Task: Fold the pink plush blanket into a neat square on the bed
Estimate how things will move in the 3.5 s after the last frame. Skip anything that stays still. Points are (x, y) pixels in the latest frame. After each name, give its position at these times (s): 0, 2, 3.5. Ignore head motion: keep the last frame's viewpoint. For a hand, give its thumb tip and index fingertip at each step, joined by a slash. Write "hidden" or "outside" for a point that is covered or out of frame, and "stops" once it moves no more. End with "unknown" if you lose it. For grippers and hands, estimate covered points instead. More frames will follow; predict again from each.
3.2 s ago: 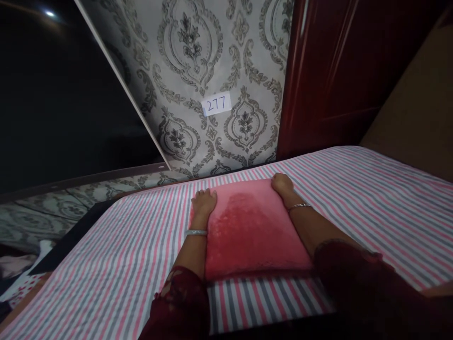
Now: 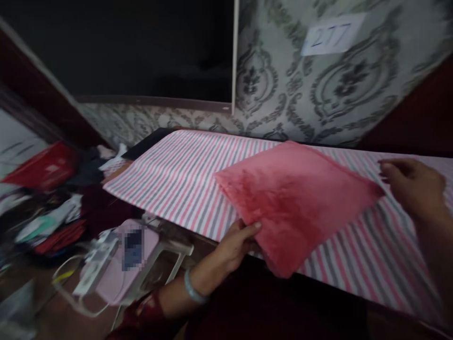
pink plush blanket: (296, 200) (315, 205) (317, 193)
left hand: (264, 224)/(265, 216) (287, 163)/(276, 162) (293, 154)/(284, 138)
right hand: (385, 161)/(374, 169) (397, 202)/(386, 192) (407, 191)/(411, 169)

